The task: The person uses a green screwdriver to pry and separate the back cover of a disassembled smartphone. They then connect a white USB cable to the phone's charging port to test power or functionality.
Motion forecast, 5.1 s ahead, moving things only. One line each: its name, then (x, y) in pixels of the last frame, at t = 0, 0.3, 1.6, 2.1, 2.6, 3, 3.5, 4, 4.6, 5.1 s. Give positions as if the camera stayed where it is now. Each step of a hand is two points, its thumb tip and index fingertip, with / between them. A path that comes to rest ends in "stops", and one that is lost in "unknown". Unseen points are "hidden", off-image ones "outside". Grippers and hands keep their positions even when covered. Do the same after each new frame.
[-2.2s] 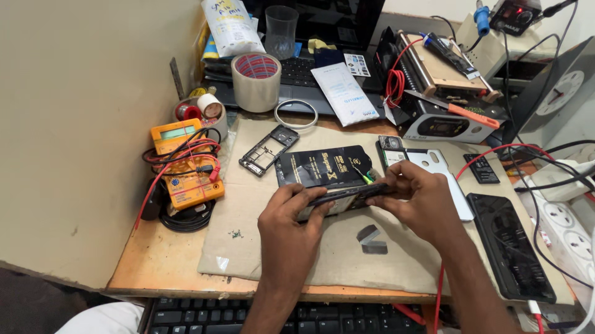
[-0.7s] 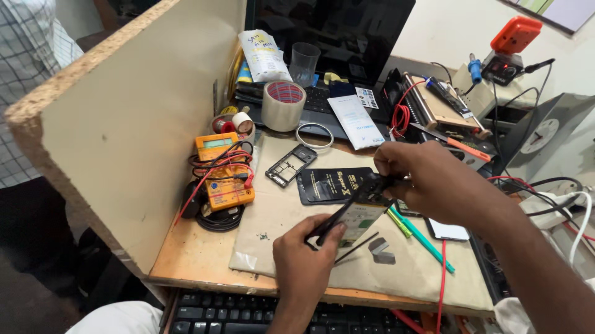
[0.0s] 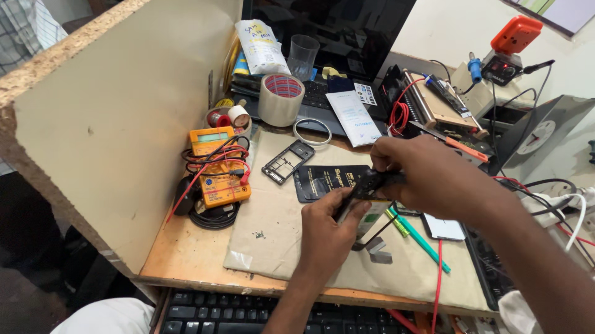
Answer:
black phone back cover frame: (369, 214) (370, 210) (371, 207) (371, 206) (370, 209) (373, 209) (372, 206) (370, 208) (371, 205) (360, 201)
left hand: (369, 203)/(362, 195) (368, 201)/(364, 190) (367, 199)/(364, 187) (366, 203)/(360, 190) (365, 202)/(359, 190) (367, 202)/(361, 192) (365, 196)/(357, 187) (364, 200)/(360, 194) (364, 198)/(359, 188) (353, 196)/(348, 186)
right hand: (377, 194)/(378, 164) (375, 194)/(381, 166) (376, 195)/(381, 160) (378, 201)/(383, 157) (372, 200)/(387, 164) (374, 202)/(390, 170) (378, 191)/(401, 165) (377, 197)/(405, 167) (373, 196)/(405, 165) (367, 188)/(388, 157)

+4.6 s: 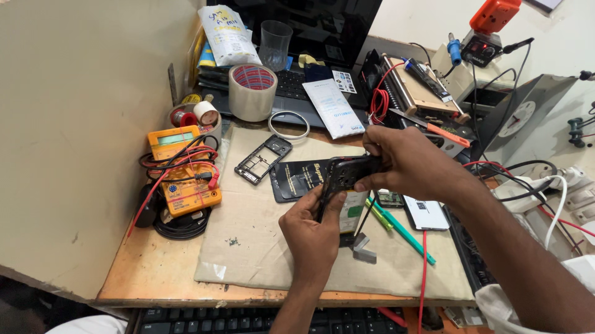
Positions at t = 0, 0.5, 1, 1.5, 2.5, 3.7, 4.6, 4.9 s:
opened smartphone with white battery: (350, 203) (340, 198) (345, 202) (341, 201) (347, 203) (335, 225) (351, 227) (354, 233)
black phone back cover frame: (351, 201) (341, 197) (346, 200) (342, 200) (347, 201) (335, 223) (351, 227) (354, 233)
left hand: (344, 194)/(339, 184) (333, 192)/(328, 181) (337, 195)/(333, 187) (333, 195)/(329, 191) (324, 194)/(312, 174) (315, 233)/(303, 217) (320, 218)/(310, 206) (316, 208)/(308, 196)
right hand: (353, 191)/(385, 157) (347, 183)/(367, 149) (350, 188)/(376, 157) (340, 182)/(356, 160) (352, 209)/(350, 184) (337, 234)/(343, 209) (335, 232)/(338, 206) (330, 233)/(337, 212)

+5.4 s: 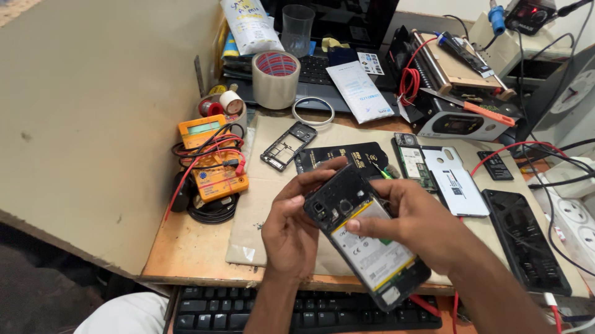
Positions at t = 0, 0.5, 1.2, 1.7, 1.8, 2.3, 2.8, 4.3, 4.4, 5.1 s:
opened smartphone with white battery: (366, 238) (358, 248) (349, 227) (349, 230) (349, 233) (358, 243) (356, 248) (352, 231) stops
black phone back cover frame: (366, 238) (358, 248) (351, 225) (351, 228) (351, 232) (360, 241) (358, 246) (354, 229) stops
left hand: (296, 199)/(332, 173) (313, 217)/(334, 168) (318, 177)/(351, 156) (318, 180)/(354, 158) (322, 180)/(358, 162) (335, 184)/(373, 173) (336, 184)/(378, 175) (322, 174)/(351, 167) (322, 174)/(354, 168) (320, 175)/(351, 165)
right hand: (349, 230)/(343, 214) (348, 231)/(341, 212) (371, 190)/(350, 157) (371, 190)/(348, 151) (370, 198)/(344, 151) (376, 204)/(369, 181) (376, 202)/(379, 196) (364, 203)/(360, 171) (362, 204)/(359, 173) (380, 202)/(351, 186)

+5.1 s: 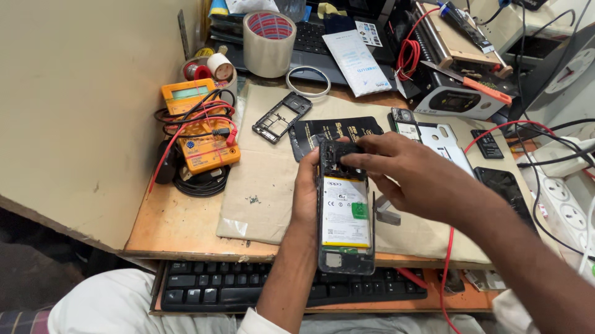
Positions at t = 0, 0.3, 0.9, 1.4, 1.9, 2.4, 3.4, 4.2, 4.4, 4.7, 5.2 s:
opened smartphone with white battery: (345, 207) (346, 213) (347, 219) stops
black phone back cover frame: (347, 205) (348, 212) (349, 218) stops
left hand: (316, 148)/(348, 138) (327, 154)/(359, 152) (337, 152)/(369, 154) (337, 155)/(369, 158) (336, 156)/(370, 159) (331, 156)/(361, 163) (336, 155)/(371, 162) (336, 157)/(374, 160) (336, 152)/(375, 157) (333, 156)/(383, 152) (328, 155)/(371, 147)
right hand: (375, 178)/(348, 161) (392, 186)/(354, 169) (389, 187)/(357, 174) (389, 185)/(354, 173) (395, 188)/(361, 173) (397, 191)/(359, 176) (391, 196)/(357, 177) (399, 194)/(359, 175) (399, 195)/(358, 175) (405, 191)/(390, 144) (392, 206)/(392, 156)

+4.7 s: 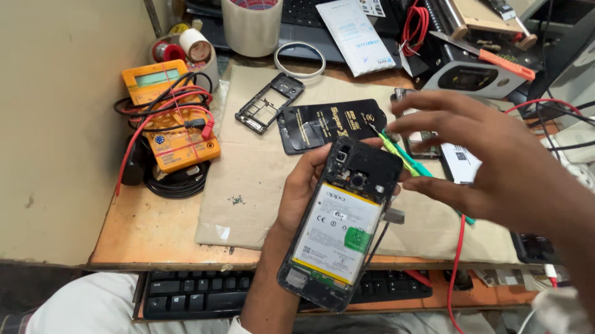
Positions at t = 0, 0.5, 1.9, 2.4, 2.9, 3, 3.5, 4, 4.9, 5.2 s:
opened smartphone with white battery: (339, 223) (340, 221) (380, 207) (385, 194) (396, 207) (403, 209) (388, 212) (394, 210) (375, 211) (354, 193)
black phone back cover frame: (341, 223) (343, 221) (401, 211) (407, 196) (414, 209) (420, 211) (410, 217) (417, 215) (412, 216) (398, 190)
left hand: (326, 147)/(384, 142) (321, 146)/(371, 135) (385, 239)/(355, 150) (385, 200)/(358, 166) (384, 211)/(393, 186) (390, 208)/(393, 190) (376, 213)/(380, 195) (390, 208)/(396, 182) (388, 212)/(374, 173) (318, 182)/(323, 186)
right hand: (409, 187)/(392, 133) (394, 204)/(395, 146) (403, 225)/(398, 152) (403, 227)/(393, 166) (428, 224)/(412, 184) (430, 220)/(415, 188) (419, 230)/(404, 197) (428, 224)/(403, 192) (404, 175)/(379, 186) (404, 188)/(397, 149)

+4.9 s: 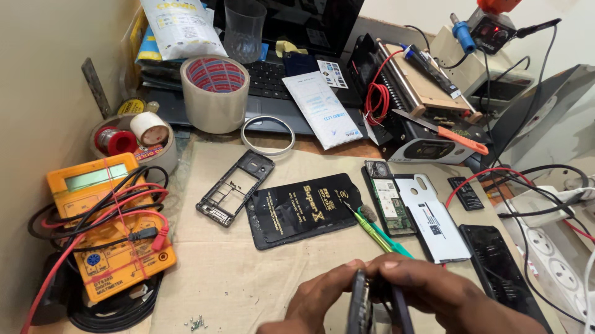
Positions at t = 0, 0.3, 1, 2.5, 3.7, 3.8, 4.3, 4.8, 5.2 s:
opened smartphone with white battery: (360, 306) (337, 297) (302, 300) (286, 297) (289, 306) (288, 307) (288, 307) (291, 312) (252, 314)
black phone back cover frame: (398, 305) (384, 288) (415, 280) (336, 185) (339, 194) (339, 193) (331, 191) (333, 190) (353, 183)
left hand: (375, 313)/(356, 266) (296, 290)/(302, 288) (236, 290)/(249, 251) (219, 251)/(265, 221) (217, 259)/(266, 225) (217, 259)/(267, 226) (218, 257)/(265, 225) (214, 265)/(262, 231) (162, 253)/(233, 208)
right hand: (385, 258)/(358, 267) (392, 289)/(377, 236) (410, 254)/(396, 208) (389, 211)/(379, 195) (386, 218)/(392, 204) (367, 227)/(387, 196) (352, 235)/(376, 196) (362, 232)/(377, 201) (369, 223)/(399, 188)

